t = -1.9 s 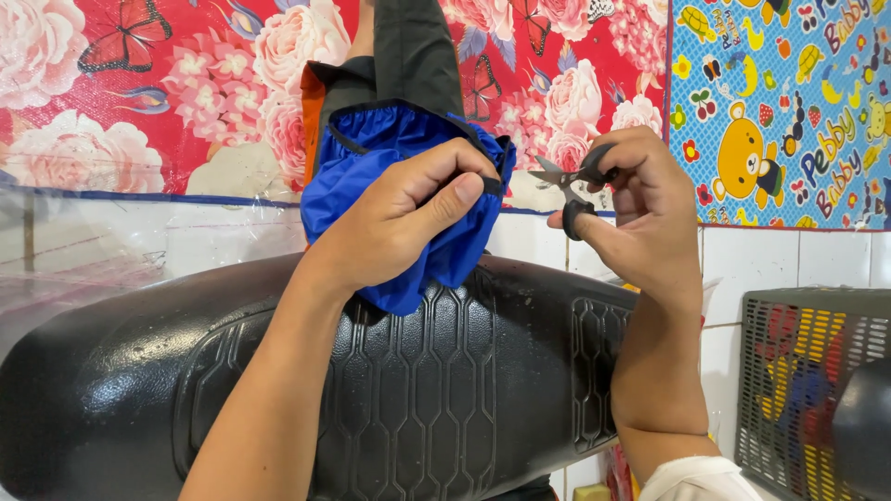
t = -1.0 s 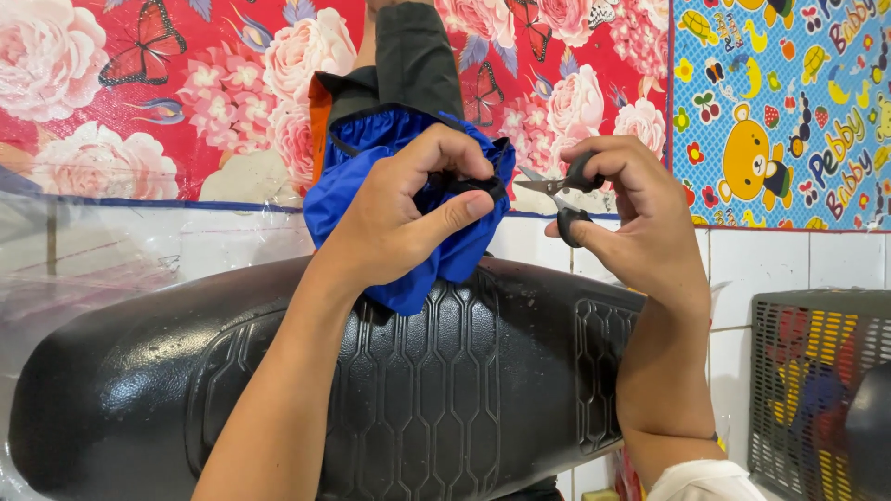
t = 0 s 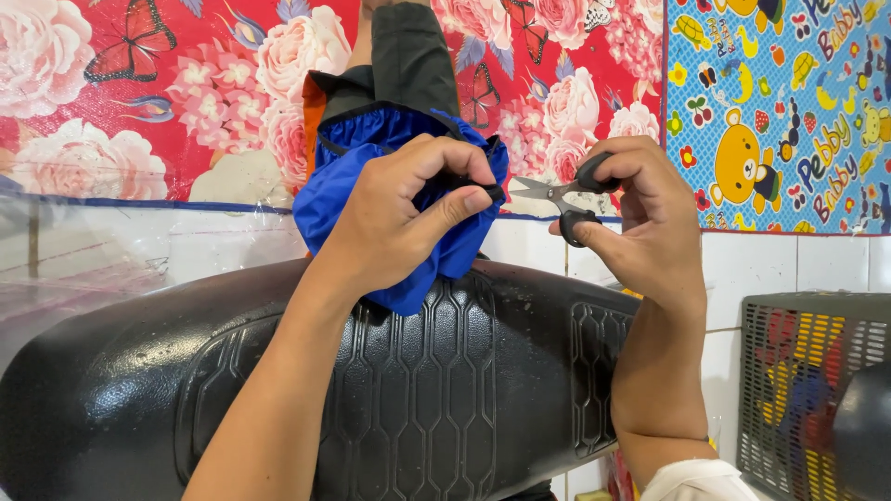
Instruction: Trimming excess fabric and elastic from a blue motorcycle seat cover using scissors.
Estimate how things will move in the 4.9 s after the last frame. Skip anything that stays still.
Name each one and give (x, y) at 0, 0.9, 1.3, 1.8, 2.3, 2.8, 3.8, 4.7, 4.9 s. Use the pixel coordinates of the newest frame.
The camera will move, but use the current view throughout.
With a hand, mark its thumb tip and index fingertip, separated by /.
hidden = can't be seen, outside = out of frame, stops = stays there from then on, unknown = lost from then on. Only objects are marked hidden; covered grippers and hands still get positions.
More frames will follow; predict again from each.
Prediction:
blue seat cover with black elastic trim: (398, 206) (398, 203) (395, 200) (393, 200) (390, 199) stops
small black-handled scissors: (560, 195) (546, 193) (541, 189) (567, 166) (550, 186) (544, 191) (532, 191) (517, 181) (518, 183)
left hand: (483, 202)/(484, 180) (481, 197)/(479, 177) (482, 189)/(476, 172) (476, 178)/(476, 154) (470, 170)/(482, 148) (467, 171)/(465, 142) (466, 172)/(470, 152) (450, 169)/(450, 137) (449, 171)/(449, 139)
right hand: (563, 232)/(593, 183) (538, 222)/(572, 192) (532, 214)/(568, 196) (551, 196)/(589, 178) (535, 229)/(579, 193) (540, 230)/(577, 194) (544, 220)/(567, 187) (532, 204)/(556, 180) (532, 204)/(555, 182)

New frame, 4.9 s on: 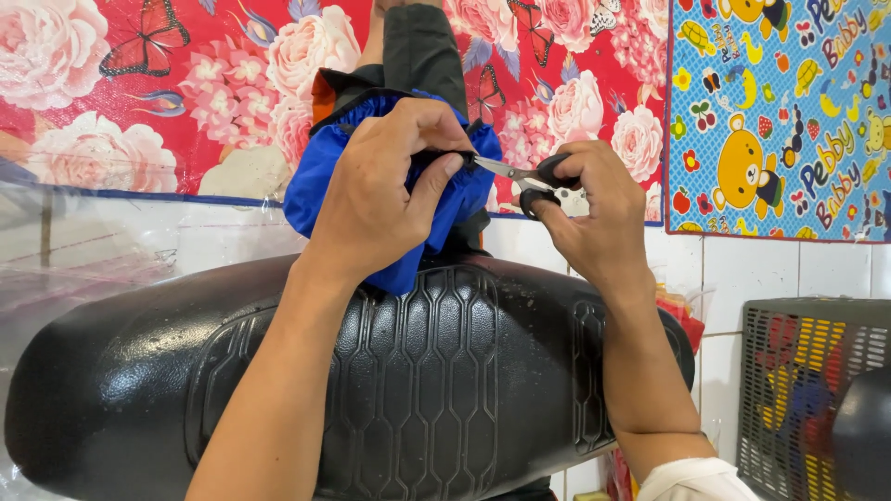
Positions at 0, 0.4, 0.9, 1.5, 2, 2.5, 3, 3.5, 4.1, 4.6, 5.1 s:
blue seat cover with black elastic trim: (390, 188) (388, 188) (389, 189) (387, 191) (390, 194) (399, 197) (410, 205) stops
small black-handled scissors: (522, 175) (550, 165) (540, 182) (528, 189) (580, 151) (531, 191) (513, 164) stops
left hand: (453, 165)/(455, 132) (456, 161)/(453, 130) (458, 165)/(457, 135) (465, 166)/(459, 136) (457, 161)/(463, 135) (461, 161)/(468, 137) (456, 198)/(484, 162) (465, 194)/(494, 167) (463, 223)/(467, 192) (467, 225)/(484, 199) (483, 227)/(486, 208)
right hand: (534, 201)/(557, 179) (542, 198)/(573, 177) (531, 220)/(574, 186) (537, 226)/(566, 190) (552, 180)/(580, 158) (528, 209)/(538, 211) (566, 136)/(562, 127) (504, 224)/(506, 193) (522, 183)/(525, 178) (523, 211)/(494, 210) (508, 218)/(511, 221)

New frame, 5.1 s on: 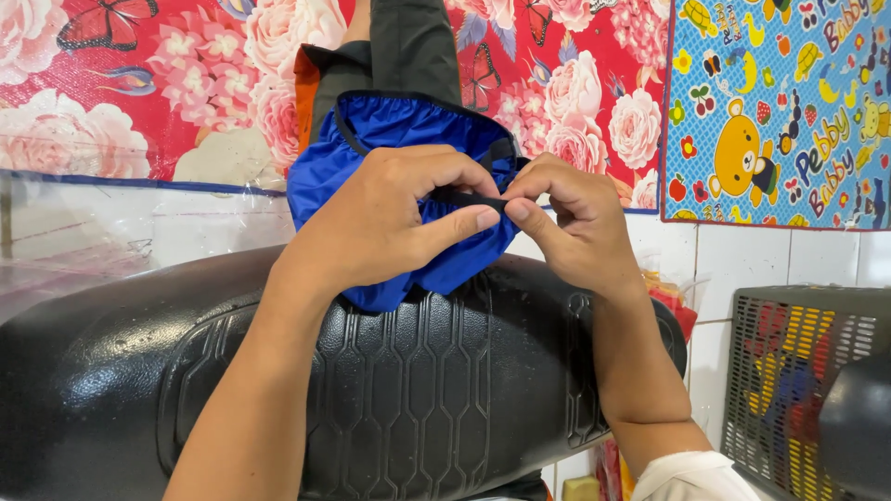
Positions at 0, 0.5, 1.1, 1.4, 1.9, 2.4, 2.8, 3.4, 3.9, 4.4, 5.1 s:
blue seat cover with black elastic trim: (404, 199) (408, 200) (410, 200) (410, 199) (415, 194) (419, 190) (421, 191) (414, 188) (430, 195) (428, 189) (406, 182)
small black-handled scissors: (518, 152) (518, 152) (518, 152) (518, 152) (518, 152) (518, 152) (518, 152) (518, 152) (535, 172) (566, 139) (585, 120)
left hand: (482, 218)/(485, 197) (475, 213)/(491, 205) (476, 227)/(497, 206) (478, 236)/(496, 192) (493, 199)/(487, 202) (495, 207)/(519, 188) (499, 187)/(479, 198) (510, 189)/(491, 203) (474, 199)/(457, 184) (464, 179)/(478, 159) (477, 172)/(485, 135)
right hand: (508, 208)/(511, 211) (527, 213)/(516, 217) (541, 214)/(521, 223) (564, 221)/(521, 223) (533, 218)/(554, 218) (536, 215)/(553, 233) (524, 231)/(538, 244) (533, 178)/(537, 171) (522, 188)/(534, 174) (541, 158)/(543, 148) (581, 168)/(607, 116)

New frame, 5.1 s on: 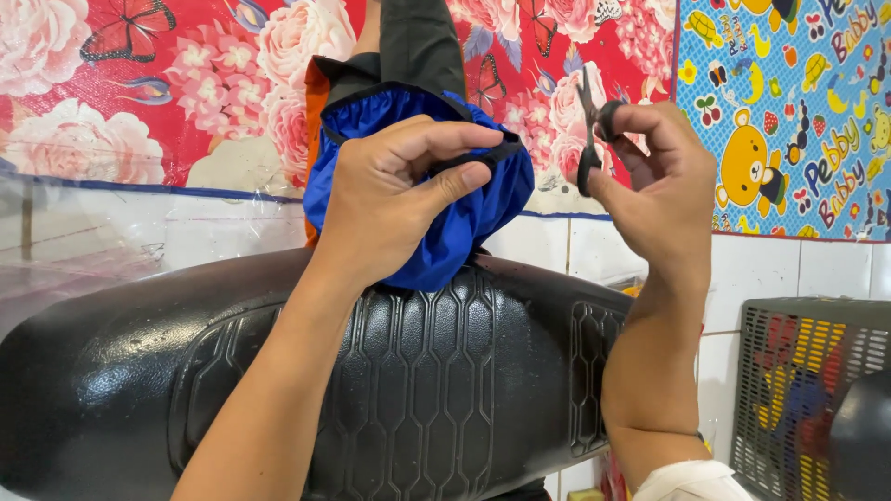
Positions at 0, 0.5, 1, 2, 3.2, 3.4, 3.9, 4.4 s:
blue seat cover with black elastic trim: (418, 186) (410, 187) (406, 187) (400, 183) stops
small black-handled scissors: (592, 128) (553, 189) (545, 185) (560, 148) (536, 168) (536, 163) (531, 160) (570, 149)
left hand: (486, 178)/(494, 142) (488, 179)/(488, 144) (485, 183)/(478, 145) (487, 173)/(481, 141) (464, 168)/(463, 101) (463, 167)/(462, 98) (460, 167)/(458, 92) (456, 160)/(452, 86)
right hand: (586, 175)/(612, 125) (568, 241)/(591, 177) (557, 236)/(585, 179) (546, 199)/(585, 162) (559, 196)/(587, 157) (560, 189)/(587, 151) (556, 175)/(578, 146) (564, 170)/(604, 147)

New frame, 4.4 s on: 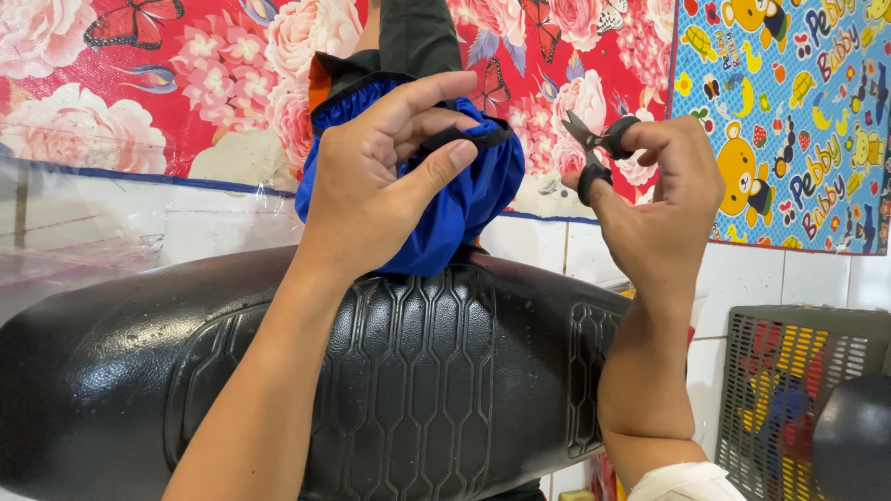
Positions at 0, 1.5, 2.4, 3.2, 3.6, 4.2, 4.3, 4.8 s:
small black-handled scissors: (592, 146) (546, 157) (543, 156) (546, 151) (545, 150) (535, 151) (535, 151) (550, 141)
right hand: (572, 171)/(613, 149) (558, 167)/(586, 149) (549, 184)/(580, 153) (553, 180)/(583, 146) (550, 177)/(584, 148) (539, 181)/(575, 151) (541, 182)/(576, 152) (544, 174)/(584, 147)

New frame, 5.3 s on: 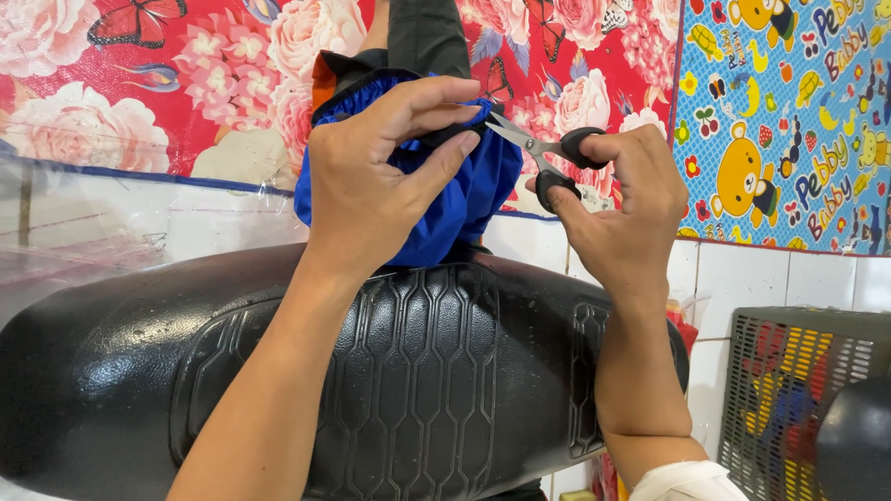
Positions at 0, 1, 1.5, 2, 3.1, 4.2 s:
small black-handled scissors: (542, 149) (542, 146) (578, 144) (546, 148) stops
left hand: (470, 142)/(466, 91) (474, 149)/(464, 85) (472, 148)/(463, 83) (468, 145)/(465, 85) (467, 141)/(469, 113) (461, 142)/(462, 125)
right hand: (542, 183)/(580, 154) (549, 171)/(579, 153) (561, 159)/(599, 156) (538, 180)/(583, 150) (551, 173)/(583, 145) (559, 169)/(582, 150)

